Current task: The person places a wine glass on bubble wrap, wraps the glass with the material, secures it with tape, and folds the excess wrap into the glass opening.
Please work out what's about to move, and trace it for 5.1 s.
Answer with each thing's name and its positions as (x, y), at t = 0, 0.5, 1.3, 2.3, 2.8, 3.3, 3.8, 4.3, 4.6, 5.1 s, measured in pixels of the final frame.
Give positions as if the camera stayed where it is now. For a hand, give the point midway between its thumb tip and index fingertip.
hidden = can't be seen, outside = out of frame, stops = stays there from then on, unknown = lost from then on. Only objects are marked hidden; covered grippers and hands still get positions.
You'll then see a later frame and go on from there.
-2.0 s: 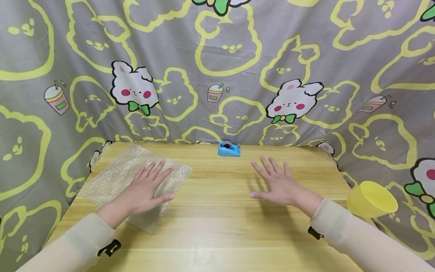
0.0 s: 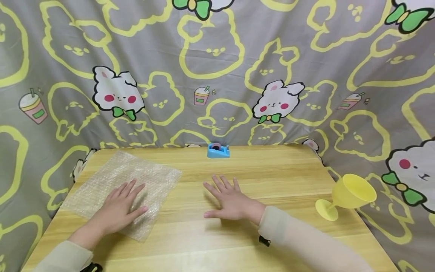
clear bubble wrap sheet: (122, 190) (122, 190) (122, 190) (122, 190) (122, 190) (126, 192) (128, 194) (133, 194) (135, 194) (140, 194)

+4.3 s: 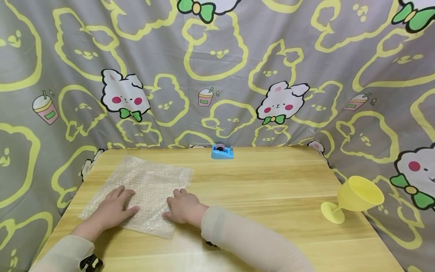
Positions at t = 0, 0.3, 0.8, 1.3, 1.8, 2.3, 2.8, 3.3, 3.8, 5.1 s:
clear bubble wrap sheet: (139, 193) (141, 193) (146, 193) (151, 193) (155, 193) (159, 193) (166, 192) (172, 191) (179, 190) (194, 189)
left hand: (135, 202) (136, 202) (136, 202) (139, 204) (138, 207) (140, 209) (148, 208) (155, 207) (162, 205) unknown
right hand: (165, 211) (166, 210) (165, 210) (170, 209) (172, 208) (176, 206) (183, 203) (189, 201) (196, 200) (213, 198)

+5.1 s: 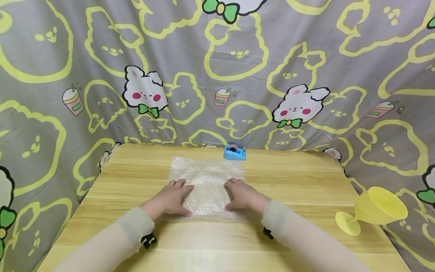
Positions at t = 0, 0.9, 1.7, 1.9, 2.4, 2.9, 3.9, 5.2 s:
clear bubble wrap sheet: (207, 188) (218, 188) (225, 189) (226, 189) (229, 188) (229, 188) stops
right hand: (225, 198) (236, 198) (244, 198) (245, 198) (248, 198) (246, 193) (247, 194) (254, 200)

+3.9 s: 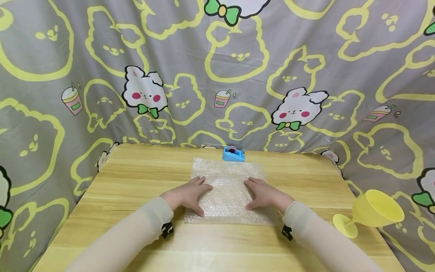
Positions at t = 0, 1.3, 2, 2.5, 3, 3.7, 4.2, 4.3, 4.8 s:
yellow plastic wine glass: (367, 212) (367, 212) (367, 212) (367, 212) (367, 212) (367, 212) (356, 204) (353, 202) (344, 196)
right hand: (246, 196) (253, 202) (269, 193) (300, 180) (343, 174) (366, 184) (363, 185) (362, 184) (357, 179)

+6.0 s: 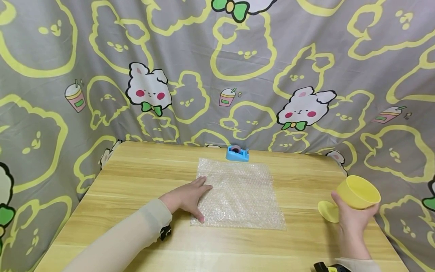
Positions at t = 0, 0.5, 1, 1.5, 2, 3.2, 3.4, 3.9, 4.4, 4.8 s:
yellow plastic wine glass: (350, 197) (350, 197) (346, 195) (341, 194) (335, 193) (304, 178) (293, 177) (270, 173) (259, 172) (244, 174)
right hand: (357, 195) (341, 197) (335, 202) (328, 203) (320, 202) (293, 191) (284, 190) (264, 186) (252, 186) (239, 188)

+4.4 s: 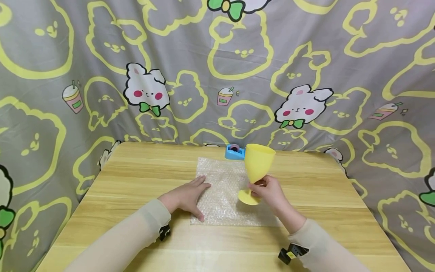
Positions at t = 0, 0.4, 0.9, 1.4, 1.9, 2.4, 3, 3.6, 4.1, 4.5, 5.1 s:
yellow plastic wine glass: (257, 170) (242, 172) (227, 172) (219, 173) (214, 174) (213, 177) (213, 179) stops
right hand: (251, 184) (238, 187) (223, 188) (214, 188) (210, 191) (209, 194) (209, 195) (210, 197) (211, 198) stops

